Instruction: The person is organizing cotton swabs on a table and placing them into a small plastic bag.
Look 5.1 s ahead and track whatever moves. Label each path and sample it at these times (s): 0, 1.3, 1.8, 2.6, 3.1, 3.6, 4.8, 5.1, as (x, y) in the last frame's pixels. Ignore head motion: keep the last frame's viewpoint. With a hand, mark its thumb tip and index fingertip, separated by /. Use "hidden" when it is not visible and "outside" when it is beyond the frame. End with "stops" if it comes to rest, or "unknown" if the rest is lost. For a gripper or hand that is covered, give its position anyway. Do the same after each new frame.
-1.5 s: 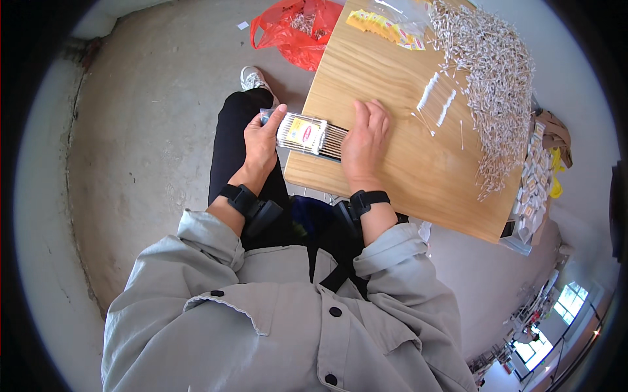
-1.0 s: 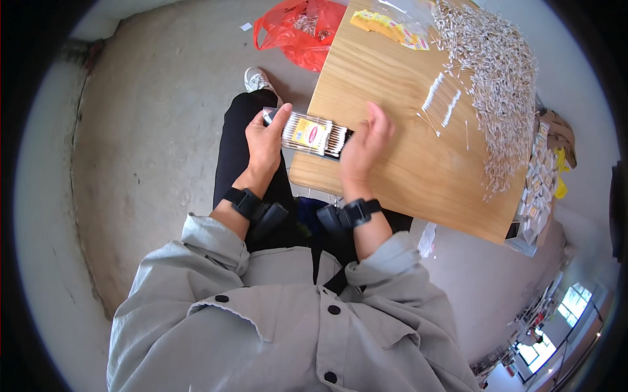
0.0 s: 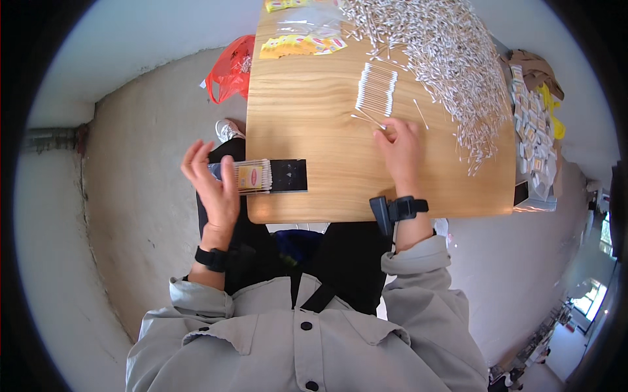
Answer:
labeled plastic bag of cotton swabs: (245, 176) (245, 176) (245, 176) (245, 176) (245, 176) (245, 176) (259, 171) (258, 171)
bunch of cotton swabs: (374, 102) (379, 102) (376, 128) (361, 159) (335, 169) (306, 174) (289, 173) (284, 173)
left hand: (227, 158)/(210, 142) (387, 146)/(374, 92) (380, 167)/(367, 109) (362, 202)/(351, 144) (345, 212)/(324, 158) (327, 215)/(298, 163) (237, 159)/(246, 163) (234, 160)/(242, 163)
right hand: (382, 133)/(388, 122) (412, 121)/(409, 117) (429, 124)/(416, 115) (398, 149)/(380, 129) (359, 151)/(347, 134) (330, 149)/(335, 128) (305, 147)/(297, 132) (298, 148)/(290, 133)

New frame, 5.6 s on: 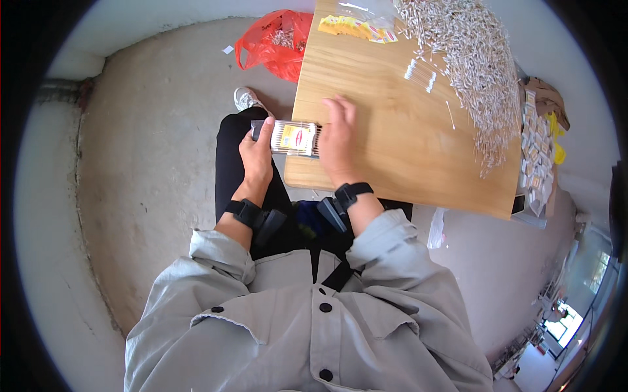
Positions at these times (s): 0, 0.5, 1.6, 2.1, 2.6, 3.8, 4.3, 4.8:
labeled plastic bag of cotton swabs: (291, 137) (290, 138) (293, 137) (275, 135) (222, 140) (307, 157) (342, 175) (338, 193)
left hand: (268, 117)/(272, 124) (271, 117)/(274, 123) (281, 131)/(285, 135) (291, 130)/(289, 128) (234, 133)/(238, 127) (313, 143)/(327, 135) (345, 199)/(343, 174) (338, 173)/(341, 164)
right hand: (329, 119)/(326, 102) (328, 120)/(324, 107) (334, 118)/(325, 105) (305, 111)/(302, 99) (251, 115)/(247, 93) (333, 189)/(342, 165) (368, 174)/(371, 168) (356, 182)/(361, 167)

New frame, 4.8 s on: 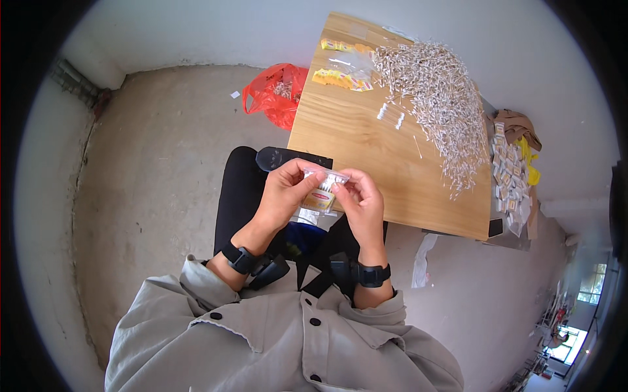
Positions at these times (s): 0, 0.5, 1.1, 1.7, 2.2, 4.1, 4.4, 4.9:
labeled plastic bag of cotton swabs: (321, 192) (328, 203) (325, 207) (325, 210) (332, 202) (326, 180) (329, 180) (333, 186)
left hand: (321, 176)/(323, 171) (318, 183)/(319, 182) (320, 185)/(321, 186) (329, 198)/(326, 194) (324, 197)/(323, 191) (322, 171)/(325, 177) (325, 183)/(327, 174) (328, 181)/(326, 179)
right hand: (335, 184)/(338, 174) (348, 187)/(347, 181) (344, 193)/(345, 191) (340, 196)/(344, 194) (343, 196)/(346, 194) (333, 183)/(330, 176) (339, 181)/(336, 176) (343, 177)/(335, 181)

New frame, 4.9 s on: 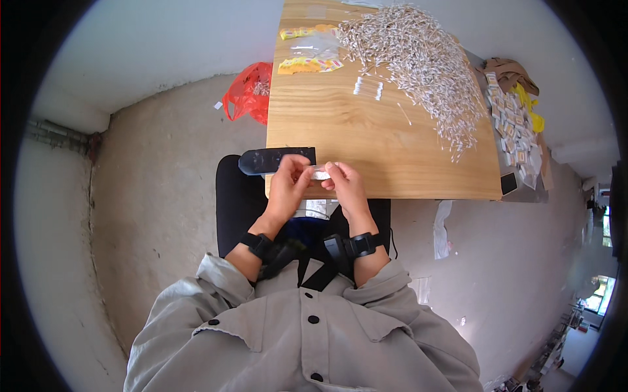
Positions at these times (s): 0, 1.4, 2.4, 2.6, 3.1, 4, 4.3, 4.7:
labeled plastic bag of cotton swabs: (320, 174) (326, 176) (344, 210) hidden hidden hidden hidden hidden
empty clear plastic bag: hidden hidden hidden hidden hidden hidden (332, 50) (329, 121)
left hand: (312, 171)/(311, 169) (334, 187)/(321, 168) (307, 181)/(298, 167) (318, 188)/(311, 173) (307, 204)/(299, 191) (274, 167)/(274, 160) (266, 163)/(267, 157) (293, 156)/(292, 148)
right hand: (328, 163)/(321, 169) (330, 184)/(325, 169) (350, 210)/(351, 212) (486, 175)/(486, 173) (356, 199)/(358, 194) (317, 53)/(330, 49) (335, 41)/(337, 45) (340, 121)/(339, 123)

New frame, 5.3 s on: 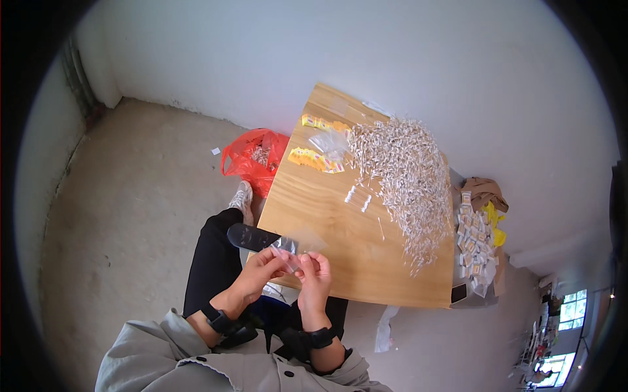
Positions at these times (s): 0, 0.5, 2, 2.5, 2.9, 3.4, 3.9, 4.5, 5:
empty clear plastic bag: (296, 249) (303, 258) (279, 274) (279, 275) (278, 277) (248, 253) (225, 234) (239, 226) (251, 235)
left hand: (286, 256)/(288, 261) (286, 259)/(291, 259) (279, 268)/(278, 272) (282, 281)/(286, 251) (276, 294)/(289, 260) (252, 267)/(254, 235) (225, 247)/(230, 219) (261, 248)/(268, 231) (312, 261)/(322, 235)
right hand: (306, 256)/(310, 252) (315, 260)/(325, 253) (287, 272)/(285, 266) (281, 277)/(281, 274) (282, 275)/(280, 274) (296, 266)/(293, 263) (300, 268)/(297, 266) (303, 268)/(301, 265) (366, 197)/(369, 190)

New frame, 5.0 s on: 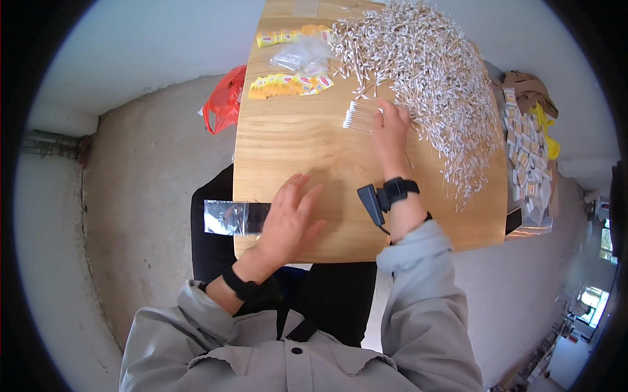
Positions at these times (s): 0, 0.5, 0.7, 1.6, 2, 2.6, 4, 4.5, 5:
bunch of cotton swabs: (361, 117) (358, 164) (356, 184) (349, 206) stops
small clump of loose cotton swabs: hidden hidden hidden hidden hidden hidden (406, 149) (359, 157) (364, 169)
left hand: (317, 223)/(320, 187) (354, 165)/(352, 132) (359, 203)/(349, 159) (359, 233)/(349, 182) (360, 232)/(349, 184) (364, 231)/(356, 185) (359, 228)/(349, 184) (361, 228)/(352, 185) (361, 227)/(354, 185)
right hand: (378, 113)/(379, 102) (358, 156)/(359, 141) (405, 164)/(415, 155) (385, 113)/(386, 104) (356, 179)/(358, 176) (362, 154)/(365, 149) (413, 166)/(416, 148) (367, 168)/(373, 159) (384, 143)/(395, 139)

